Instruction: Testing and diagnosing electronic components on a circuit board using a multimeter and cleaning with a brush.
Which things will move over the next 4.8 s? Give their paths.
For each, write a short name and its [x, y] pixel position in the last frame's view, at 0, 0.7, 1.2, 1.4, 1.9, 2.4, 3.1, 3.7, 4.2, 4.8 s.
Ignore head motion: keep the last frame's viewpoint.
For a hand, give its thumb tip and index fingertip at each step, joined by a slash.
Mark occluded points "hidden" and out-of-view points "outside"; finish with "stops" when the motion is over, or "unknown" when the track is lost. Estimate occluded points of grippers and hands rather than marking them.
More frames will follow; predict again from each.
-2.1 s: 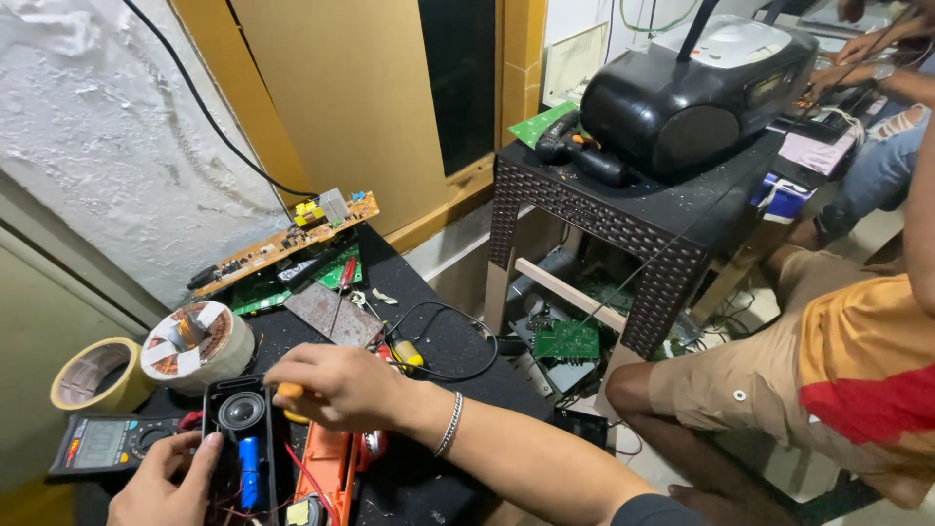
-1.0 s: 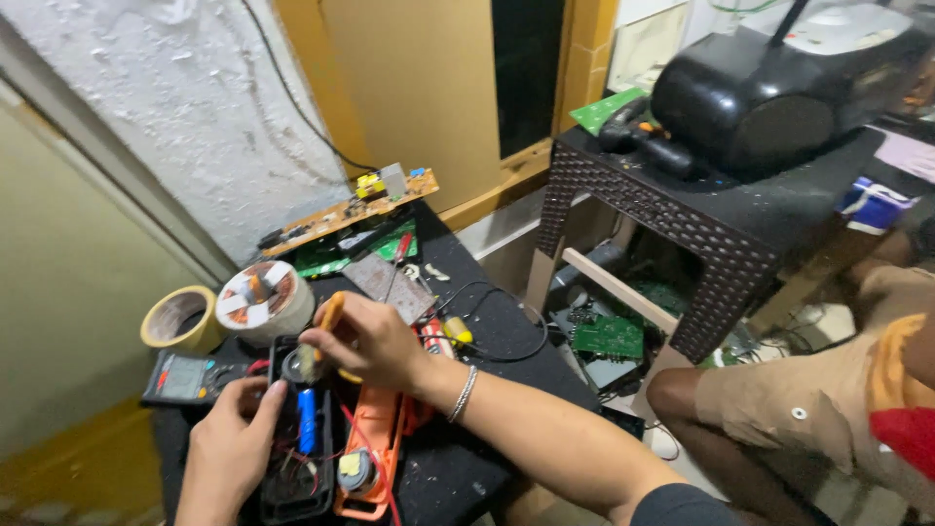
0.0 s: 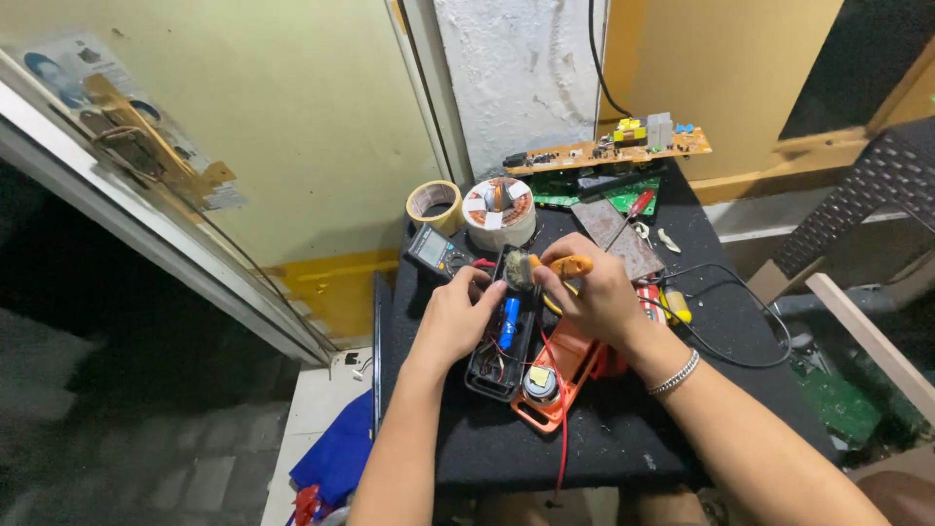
orange-handled paint brush: [552, 269] [556, 265] [557, 265] [560, 260] [558, 264] [558, 269] [560, 262] [609, 220] [579, 227] [586, 216]
right hand: [537, 267]/[543, 264] [547, 259]/[547, 259] [548, 264]/[554, 263] [551, 260]/[557, 257] [550, 262]/[555, 260] [551, 263]/[550, 265] [549, 260]/[548, 261] [597, 217]/[605, 214] [580, 233]/[597, 221] [614, 236]/[601, 231]

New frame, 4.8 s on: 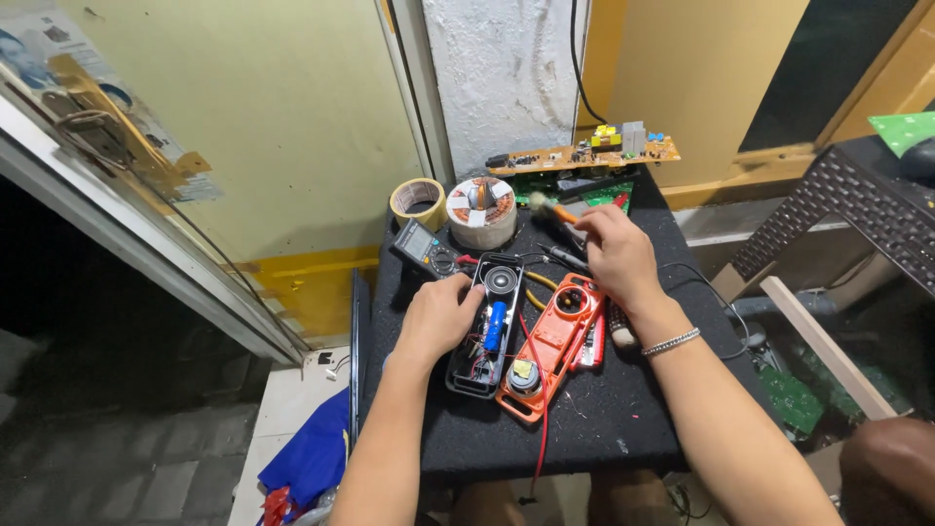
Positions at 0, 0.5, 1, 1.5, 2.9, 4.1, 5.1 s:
black multimeter probe: [567, 259] [567, 259] [674, 224] [835, 171] [709, 385] [533, 256] [502, 291]
red multimeter probe with tape: hidden hidden hidden hidden outside [399, 436] [426, 389]
left hand: [478, 289]/[475, 291] [404, 238]/[420, 256] [463, 252]/[471, 272] outside outside [412, 398]/[408, 375] [440, 349]/[432, 331]
right hand: [590, 234]/[578, 229] [568, 261]/[573, 252] [566, 233]/[573, 230] [822, 178]/[790, 182] [664, 370]/[664, 411] [507, 262]/[498, 262] [483, 303]/[475, 302]

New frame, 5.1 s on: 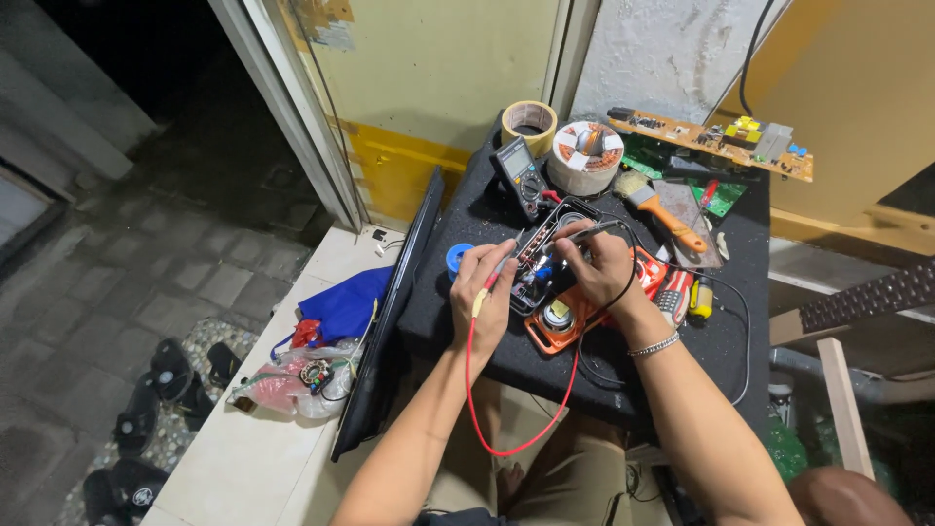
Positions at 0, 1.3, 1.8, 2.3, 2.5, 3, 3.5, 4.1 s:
black multimeter probe: [584, 234] hidden hidden hidden hidden [599, 204] [593, 206] [594, 218]
red multimeter probe with tape: [486, 286] hidden hidden [487, 259] [468, 264] [487, 263] [498, 247] [498, 246]
right hand: [560, 238]/[554, 234] [557, 244]/[543, 249] [570, 230]/[563, 209] [548, 231]/[542, 223] [535, 217]/[533, 220] [568, 208]/[567, 204] stops

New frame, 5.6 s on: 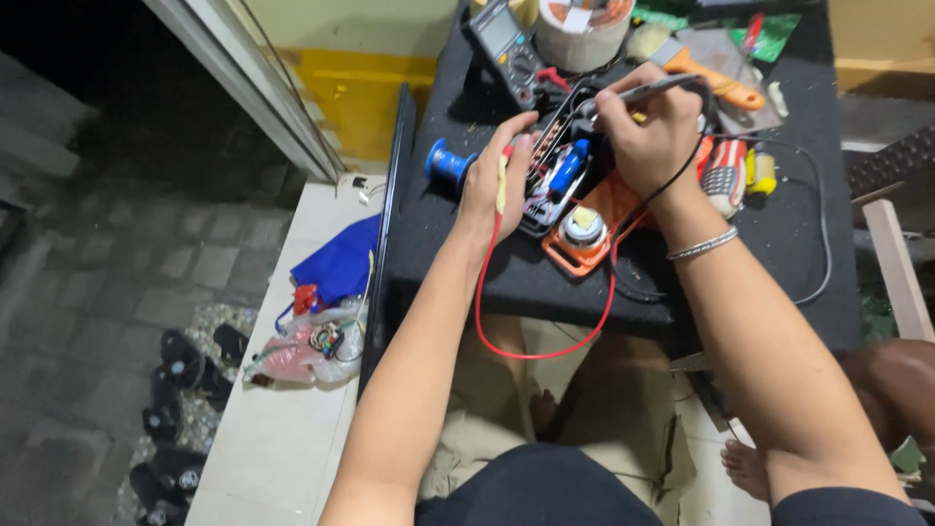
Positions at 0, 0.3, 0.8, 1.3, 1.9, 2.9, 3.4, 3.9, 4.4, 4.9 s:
black multimeter probe: [640, 92] [642, 89] [638, 88] [650, 84] [653, 88] [653, 86] [620, 103] [625, 100] [619, 98] [721, 68]
red multimeter probe with tape: [504, 164] [502, 170] [483, 181] [509, 199] [511, 197] [508, 195] [512, 196] [512, 197] [508, 198] [512, 209]
left hand: [524, 137]/[535, 116] [514, 142]/[515, 112] [527, 164]/[530, 144] [539, 182]/[536, 180] [540, 180]/[539, 177] [536, 174]/[535, 172] [536, 178]/[534, 175] [537, 180]/[534, 178] [534, 179]/[532, 180] [545, 193]/[542, 194]
right hand: [605, 90]/[606, 100] [604, 89]/[604, 100] [605, 90]/[604, 95] [607, 88]/[608, 92] [606, 91]/[605, 94] [610, 84]/[606, 91] [582, 112]/[579, 113] [582, 111]/[580, 112] [577, 110]/[577, 112] [679, 52]/[684, 41]

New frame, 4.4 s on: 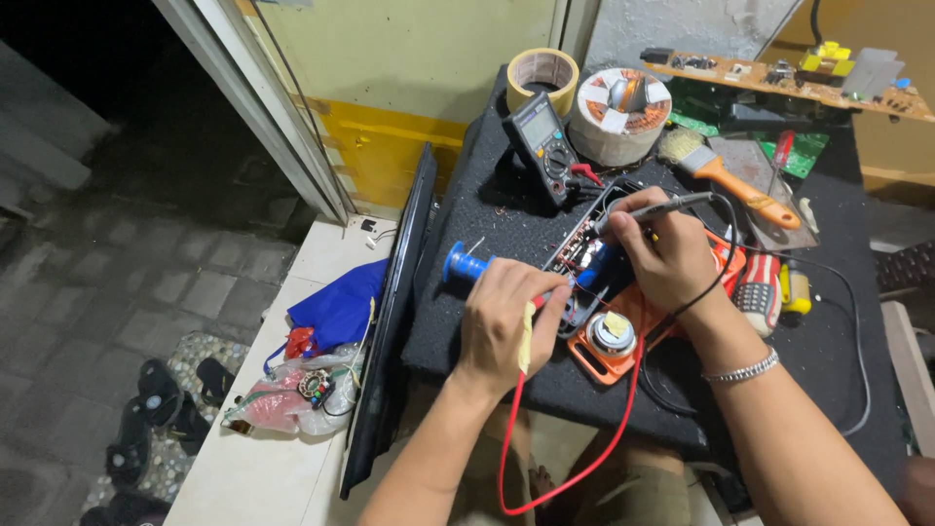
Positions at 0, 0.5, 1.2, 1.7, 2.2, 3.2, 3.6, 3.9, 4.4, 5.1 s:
black multimeter probe: [654, 209] [764, 199] [702, 202] [696, 210] [689, 212] [690, 211] [688, 211] [692, 211] [724, 201] [708, 197]
red multimeter probe with tape: [538, 302] [543, 318] [542, 314] [543, 314] [543, 314] [542, 313] [542, 314] [542, 314] [552, 338] [554, 356]
left hand: [566, 286]/[564, 287] [578, 306]/[575, 306] [576, 303]/[574, 306] [576, 302]/[576, 305] [574, 303]/[575, 306] [576, 300]/[575, 305] [575, 300]/[574, 305] [574, 301]/[575, 304] [591, 326]/[590, 320] [600, 341]/[607, 333]
right hand: [611, 214]/[610, 215] [722, 179]/[726, 169] [662, 197]/[666, 192] [652, 209]/[651, 197] [651, 210]/[650, 197] [650, 210]/[649, 198] [650, 209]/[650, 198] [653, 207]/[654, 199] [666, 218]/[661, 238] [674, 212]/[645, 238]

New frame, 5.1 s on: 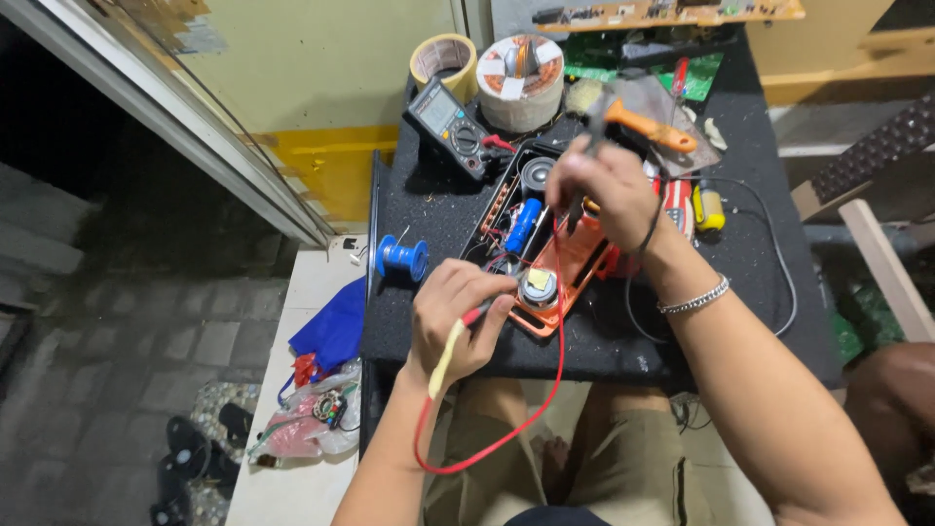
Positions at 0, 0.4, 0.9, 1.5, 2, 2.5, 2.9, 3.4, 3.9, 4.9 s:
orange-handled paint brush: [636, 121] [636, 121] [636, 121] [636, 121] [636, 121] [636, 121] [636, 121] [636, 121] [636, 121] [656, 153]
black multimeter probe: [592, 139] [606, 141] [591, 150] [593, 152] [637, 130] [624, 138] [624, 134] [621, 181] [663, 265] [663, 265]
red multimeter probe with tape: [472, 316] [477, 279] [459, 271] [460, 273] [476, 291] [479, 287] [479, 288] [477, 300] [470, 302] [479, 295]
left hand: [509, 292]/[517, 284] [521, 275]/[490, 223] [504, 287]/[469, 207] [495, 283]/[471, 214] [527, 299]/[494, 231] [533, 303]/[498, 229] [534, 305]/[497, 231] [529, 305]/[496, 240] [513, 305]/[488, 248] [531, 305]/[499, 239]
right hand: [562, 160]/[548, 191] [618, 156]/[629, 157] [611, 169]/[614, 167] [606, 166]/[609, 160] [613, 134]/[612, 154] [594, 147]/[595, 159] [594, 146]/[594, 155] [591, 193]/[595, 185] [714, 260]/[677, 200] [689, 124]/[691, 119]

